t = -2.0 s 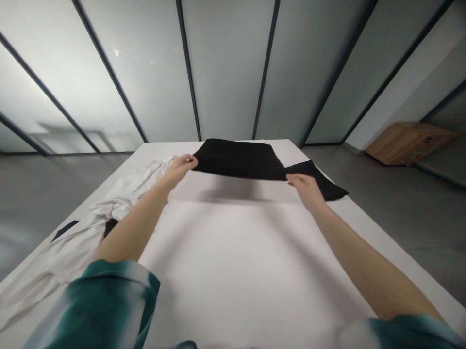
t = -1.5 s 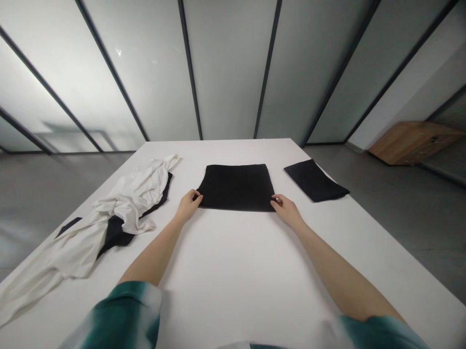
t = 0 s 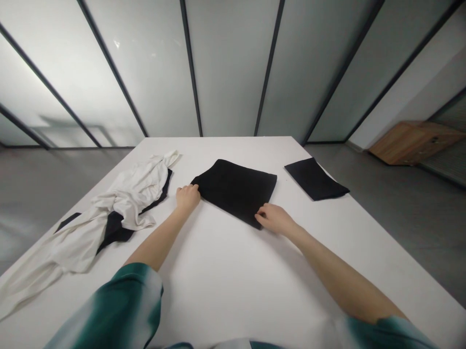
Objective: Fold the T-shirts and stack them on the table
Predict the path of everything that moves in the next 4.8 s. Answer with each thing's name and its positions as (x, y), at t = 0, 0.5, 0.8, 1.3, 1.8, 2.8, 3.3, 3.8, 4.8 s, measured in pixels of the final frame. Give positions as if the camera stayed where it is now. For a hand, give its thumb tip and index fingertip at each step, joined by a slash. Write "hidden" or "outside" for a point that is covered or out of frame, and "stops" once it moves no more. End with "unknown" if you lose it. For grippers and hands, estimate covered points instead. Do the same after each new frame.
black T-shirt: (236, 190) (229, 197) (231, 197) (234, 196) (233, 195) (234, 193) (238, 184) (235, 186) (236, 187)
left hand: (195, 192)/(198, 190) (207, 194)/(198, 183) (217, 197)/(208, 184) (216, 195)/(216, 185) (216, 226)/(221, 212) (206, 225)/(216, 214) (207, 176)/(207, 178) (209, 172)/(203, 168) (208, 186)/(207, 180)
right hand: (256, 215)/(257, 219) (260, 195)/(254, 192) (262, 199)/(258, 190) (263, 213)/(258, 200) (258, 227)/(251, 215) (269, 216)/(256, 206) (267, 178)/(262, 175) (256, 175)/(258, 170) (265, 183)/(262, 183)

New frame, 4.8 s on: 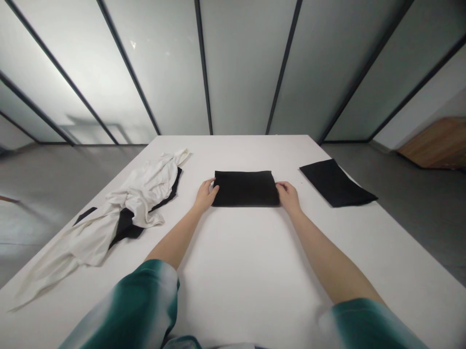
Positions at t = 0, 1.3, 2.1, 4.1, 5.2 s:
black T-shirt: (245, 188) (244, 189) (253, 191) (337, 180) (339, 181)
left hand: (216, 186)/(216, 179) (213, 182)/(211, 180) (213, 183)/(211, 180) (213, 184)/(211, 180) (219, 191)/(218, 189)
right hand: (277, 185)/(274, 185) (264, 184)/(262, 186) (274, 186)/(270, 184) (359, 195)/(385, 190) (276, 196)/(273, 195)

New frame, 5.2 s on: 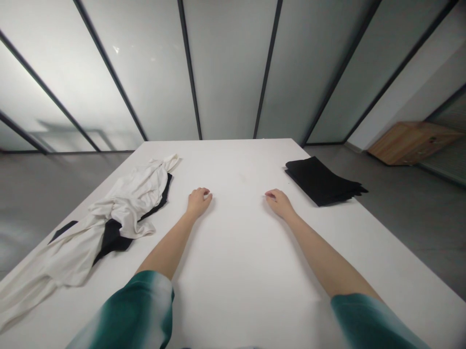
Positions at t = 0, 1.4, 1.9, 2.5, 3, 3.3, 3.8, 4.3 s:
white T-shirt: (135, 196) (135, 196) (135, 196) (132, 196) (141, 190) (186, 194) (240, 203) (228, 197)
left hand: (210, 195)/(210, 194) (210, 197)/(210, 195) (209, 197)/(209, 195) (168, 188)/(168, 186) (147, 162)/(152, 161) (228, 180)/(231, 180) (230, 194)/(234, 198) (228, 203)/(221, 191)
right hand: (266, 197)/(263, 197) (266, 197)/(263, 197) (267, 197)/(264, 196) (266, 196)/(263, 195) (266, 195)/(263, 196) (267, 196)/(262, 191) (270, 196)/(267, 186) (249, 212)/(245, 205)

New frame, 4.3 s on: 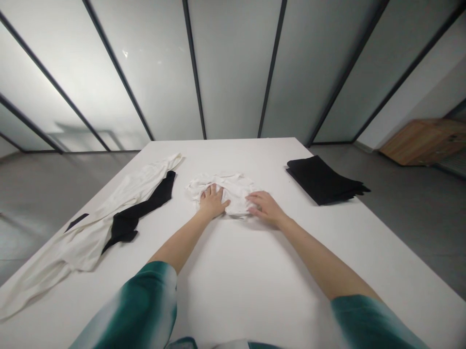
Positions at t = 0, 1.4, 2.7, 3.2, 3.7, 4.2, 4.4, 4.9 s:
white T-shirt: (227, 194) (230, 202) (233, 211) (236, 211) (234, 211) (235, 214) (236, 215) (241, 214)
left hand: (229, 201)/(222, 189) (214, 201)/(215, 195) unknown
right hand: (248, 210)/(245, 203) (245, 209)/(243, 203) (260, 233)/(251, 205) (250, 207)/(248, 197) (255, 198)/(253, 191) (256, 208)/(254, 199) (263, 199)/(260, 189) (291, 163)/(291, 160)

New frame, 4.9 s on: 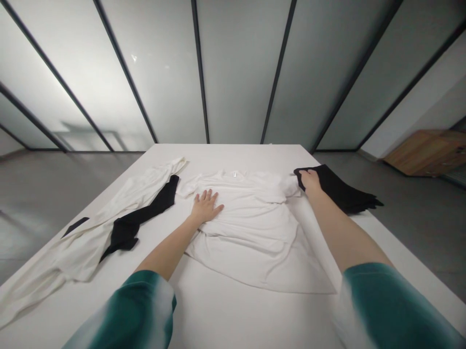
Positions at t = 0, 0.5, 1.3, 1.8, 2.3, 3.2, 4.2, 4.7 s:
left hand: (221, 205)/(216, 193) (221, 208)/(216, 195) (221, 206)/(217, 196) (224, 185)/(215, 180) (232, 201)/(224, 190) unknown
right hand: (298, 171)/(297, 168) (260, 210)/(264, 196) (263, 207)/(262, 202) (251, 188)/(255, 183) (260, 198)/(260, 190) (287, 187)/(291, 184) (296, 175)/(293, 174) (251, 184)/(250, 186)

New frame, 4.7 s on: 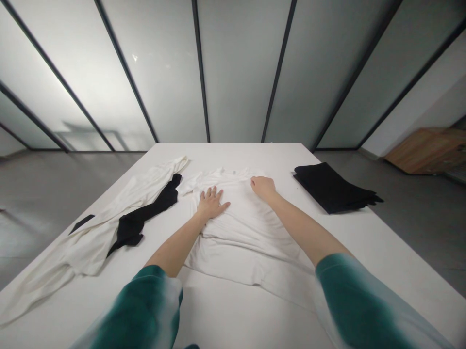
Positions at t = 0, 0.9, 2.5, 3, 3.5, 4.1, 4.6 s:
right hand: (253, 182)/(252, 184) (276, 196)/(276, 192) (256, 201)/(257, 193) stops

